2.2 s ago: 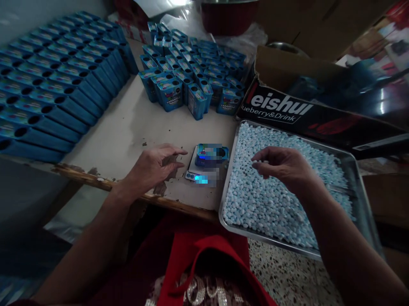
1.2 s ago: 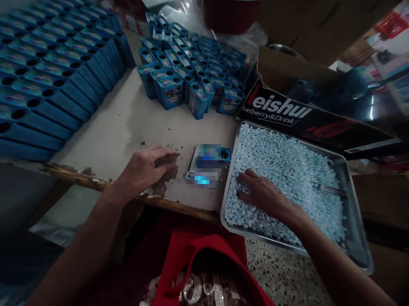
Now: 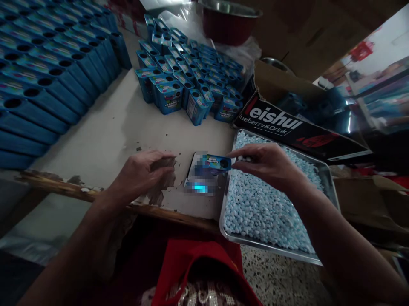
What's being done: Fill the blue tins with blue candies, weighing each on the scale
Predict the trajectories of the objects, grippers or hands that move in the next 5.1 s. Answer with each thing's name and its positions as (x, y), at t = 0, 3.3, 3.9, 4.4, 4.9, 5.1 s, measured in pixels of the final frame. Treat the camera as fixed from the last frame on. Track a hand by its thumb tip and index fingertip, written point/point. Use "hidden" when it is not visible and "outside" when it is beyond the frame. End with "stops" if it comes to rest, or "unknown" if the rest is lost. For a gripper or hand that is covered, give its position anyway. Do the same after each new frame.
handful of blue candies: hidden hidden hidden hidden (257, 182) (263, 172)
left hand: (174, 166)/(178, 156) (147, 144)/(148, 134) (162, 157)/(162, 146) (158, 173)/(162, 165) (171, 174)/(176, 165) (171, 172)/(176, 164)
right hand: (234, 164)/(229, 158) (247, 183)/(250, 179) (233, 190)/(232, 186) (242, 197)/(239, 191) (254, 187)/(252, 187) (251, 179)/(250, 178)

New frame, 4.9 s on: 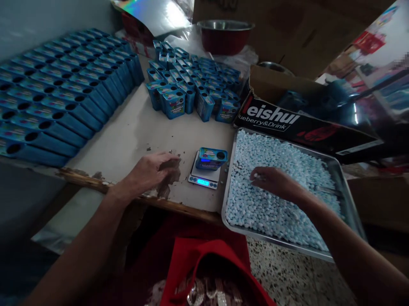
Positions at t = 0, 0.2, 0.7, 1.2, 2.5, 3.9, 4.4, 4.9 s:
blue candy tin: (212, 158) (212, 158) (212, 158) (212, 158) (211, 159) (139, 26) hidden hidden
handful of blue candies: (257, 176) (261, 164) (228, 151) (228, 149) hidden hidden hidden hidden
left hand: (175, 169)/(180, 162) (176, 167)/(180, 161) (165, 165)/(169, 158) (166, 162)/(169, 155) (208, 155)/(208, 149) (137, 23)/(138, 14) (146, 56)/(151, 57) (146, 23)/(142, 11)
right hand: (254, 181)/(253, 181) (249, 171)/(249, 171) (226, 156)/(219, 158) (221, 158)/(217, 154) (255, 167)/(249, 168) unknown

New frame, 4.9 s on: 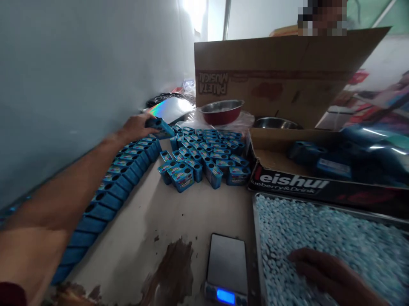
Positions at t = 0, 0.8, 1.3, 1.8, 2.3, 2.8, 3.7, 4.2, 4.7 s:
blue candy tin: (161, 128) (227, 257) stops
handful of blue candies: hidden hidden (307, 274) (253, 257) (240, 257) hidden hidden hidden hidden
left hand: (161, 130)/(159, 123) (219, 272)/(215, 232) (182, 255)/(183, 238) (181, 265)/(180, 248) (178, 269)/(178, 249) (225, 266)/(227, 256) (206, 257)/(207, 247) (184, 256)/(185, 242) (197, 265)/(199, 252)
right hand: (302, 266)/(292, 263) (312, 278)/(306, 272) (297, 284)/(303, 280) (250, 274)/(248, 266) (244, 261)/(230, 258) (298, 294)/(285, 266) (272, 279)/(271, 275) (247, 250)/(239, 249) outside/(286, 294)

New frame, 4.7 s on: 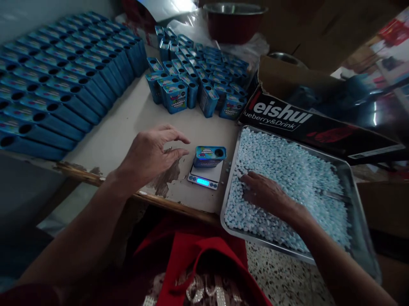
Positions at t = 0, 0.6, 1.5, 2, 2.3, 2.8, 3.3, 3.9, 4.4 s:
handful of blue candies: hidden hidden hidden hidden hidden (257, 165) (227, 147) hidden hidden
left hand: (185, 149)/(187, 142) (188, 155)/(188, 146) (207, 147)/(208, 143) (222, 152)/(226, 148) (200, 148)/(201, 141) (181, 150)/(183, 141) (170, 150)/(171, 145) (176, 156)/(178, 146) (176, 161)/(175, 151)
right hand: (248, 191)/(242, 185) (232, 162)/(232, 159) (216, 149)/(215, 145) (237, 191)/(233, 182) (249, 189)/(247, 192) (247, 171)/(247, 170) (220, 158)/(215, 151) (256, 167)/(256, 163) (241, 165)/(238, 165)

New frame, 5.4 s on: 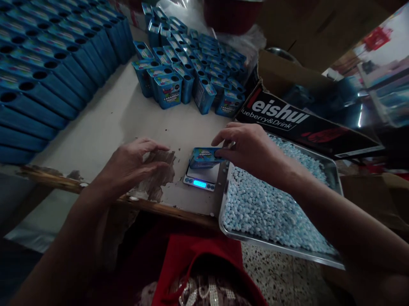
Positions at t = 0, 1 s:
left hand: (168, 162)/(168, 152) (173, 181)/(171, 168)
right hand: (217, 151)/(211, 151) (248, 188)/(248, 189)

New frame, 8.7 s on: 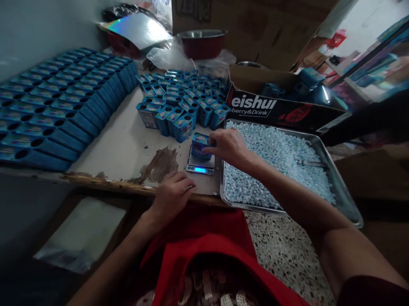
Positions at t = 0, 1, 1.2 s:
left hand: (194, 184)/(194, 187) (217, 185)/(219, 187) (236, 186)/(240, 184)
right hand: (202, 148)/(211, 146) (249, 170)/(247, 169) (249, 168)/(250, 168)

